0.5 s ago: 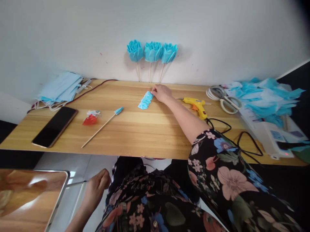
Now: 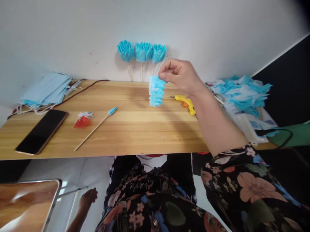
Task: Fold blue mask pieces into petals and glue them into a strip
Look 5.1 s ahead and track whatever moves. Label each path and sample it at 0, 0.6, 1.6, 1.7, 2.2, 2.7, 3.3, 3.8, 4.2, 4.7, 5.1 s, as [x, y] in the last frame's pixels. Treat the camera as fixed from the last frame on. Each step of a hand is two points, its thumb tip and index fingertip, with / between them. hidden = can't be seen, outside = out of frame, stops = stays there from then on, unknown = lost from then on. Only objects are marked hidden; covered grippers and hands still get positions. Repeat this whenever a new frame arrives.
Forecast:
blue petal strip: [156, 91] [149, 104] [150, 104] [150, 104] [150, 104] [148, 104] [151, 105] [147, 98] [148, 95] [139, 89] [140, 87]
left hand: [99, 184]/[97, 196] [101, 178]/[105, 180] [114, 156]/[108, 162] [111, 158]/[106, 164] [115, 155]/[113, 158] [143, 88]/[140, 80] [147, 95]/[146, 93] [141, 87]/[136, 83] [147, 93]/[141, 85] [135, 86]/[126, 79] [135, 82]/[124, 76]
right hand: [157, 74]/[159, 76] [148, 91]/[147, 96] [105, 163]/[119, 161] [103, 163]/[117, 164] [153, 109]/[153, 118] [151, 95]/[150, 96] [152, 92]/[151, 91] [150, 102]/[147, 94] [152, 97]/[150, 88] [180, 72]/[178, 66] [144, 107]/[141, 97]

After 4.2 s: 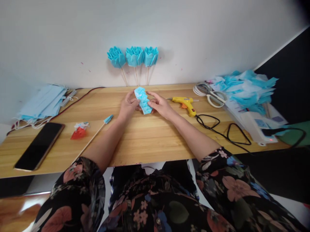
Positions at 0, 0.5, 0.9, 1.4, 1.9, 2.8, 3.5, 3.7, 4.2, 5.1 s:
blue petal strip: [143, 101] [134, 95] [134, 93] [137, 98] [139, 104] stops
left hand: [142, 98]/[136, 90] [130, 92]/[121, 86] [128, 89]/[117, 83] [133, 94]/[125, 86] [138, 98]/[133, 87] [154, 141]/[158, 138] [129, 150]/[131, 146] [129, 149]/[131, 147] [129, 150]/[132, 147] [156, 144]/[155, 144]
right hand: [147, 103]/[145, 93] [174, 76]/[172, 69] [140, 113]/[137, 103] [215, 170]/[212, 176] [193, 171]/[184, 155] [193, 135]/[187, 131] [195, 136]/[186, 131] [194, 136]/[186, 131] [195, 136]/[187, 130] [158, 148]/[153, 145]

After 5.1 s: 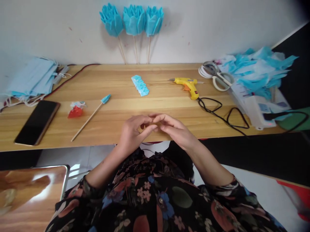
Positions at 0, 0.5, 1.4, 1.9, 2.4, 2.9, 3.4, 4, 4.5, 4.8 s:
left hand: [156, 124]/[155, 123] [106, 151]/[105, 156] [101, 172]/[107, 169] [115, 122]/[121, 125] [135, 76]/[132, 73] [135, 77]/[133, 73] [137, 75]/[135, 83] [140, 77]/[137, 83] [138, 75]/[135, 82] [143, 77]/[139, 83]
right hand: [158, 127]/[153, 124] [163, 105]/[156, 101] [148, 80]/[144, 79] [141, 77]/[139, 79] [142, 74]/[143, 73] [139, 77]/[138, 69] [142, 69]/[139, 66] [138, 75]/[137, 65] [143, 66]/[139, 64] [141, 70]/[139, 67]

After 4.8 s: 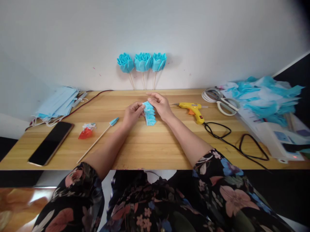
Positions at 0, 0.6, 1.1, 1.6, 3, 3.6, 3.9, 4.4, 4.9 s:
blue petal strip: [149, 113] [148, 112] [148, 112] [149, 114] [145, 107] [143, 105] stops
left hand: [148, 104]/[144, 108] [145, 102]/[142, 108] [146, 104]/[143, 107] [149, 105]/[145, 109] [143, 102]/[140, 108] [141, 101]/[138, 107] [140, 99]/[140, 107] [143, 103]/[141, 108] [138, 98]/[140, 103]
right hand: [147, 98]/[145, 94] [143, 103]/[142, 95] [148, 97]/[144, 93] [145, 100]/[143, 95] [146, 100]/[145, 93] [146, 98]/[144, 92] [146, 99]/[146, 92] [143, 104]/[142, 94] [146, 101]/[145, 92]

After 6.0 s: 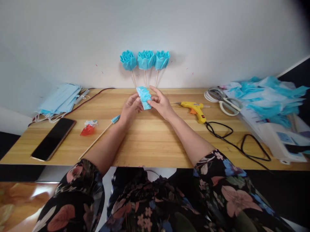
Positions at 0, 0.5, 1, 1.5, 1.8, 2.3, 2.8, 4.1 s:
left hand: [142, 98]/[140, 95] [146, 104]/[141, 96] [142, 101]/[136, 93] stops
right hand: [146, 101]/[148, 87] [145, 101]/[146, 89] [144, 103]/[146, 88] [152, 94]/[149, 89] [146, 101]/[144, 94] [147, 100]/[144, 94] [147, 104]/[143, 95] [144, 105]/[142, 95]

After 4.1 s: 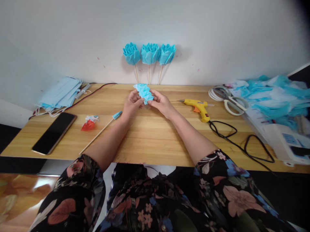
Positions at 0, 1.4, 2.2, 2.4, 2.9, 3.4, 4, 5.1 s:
left hand: [146, 98]/[142, 90] [148, 103]/[145, 93] [150, 102]/[146, 96] [149, 102]/[147, 96] [149, 104]/[146, 95] [149, 102]/[145, 93] [149, 102]/[147, 94] [145, 96]/[144, 93]
right hand: [146, 101]/[145, 91] [148, 100]/[145, 93] [148, 99]/[145, 95] [148, 100]/[145, 94] [149, 96]/[146, 92] [146, 101]/[145, 88] [146, 100]/[148, 85] [148, 99]/[148, 86]

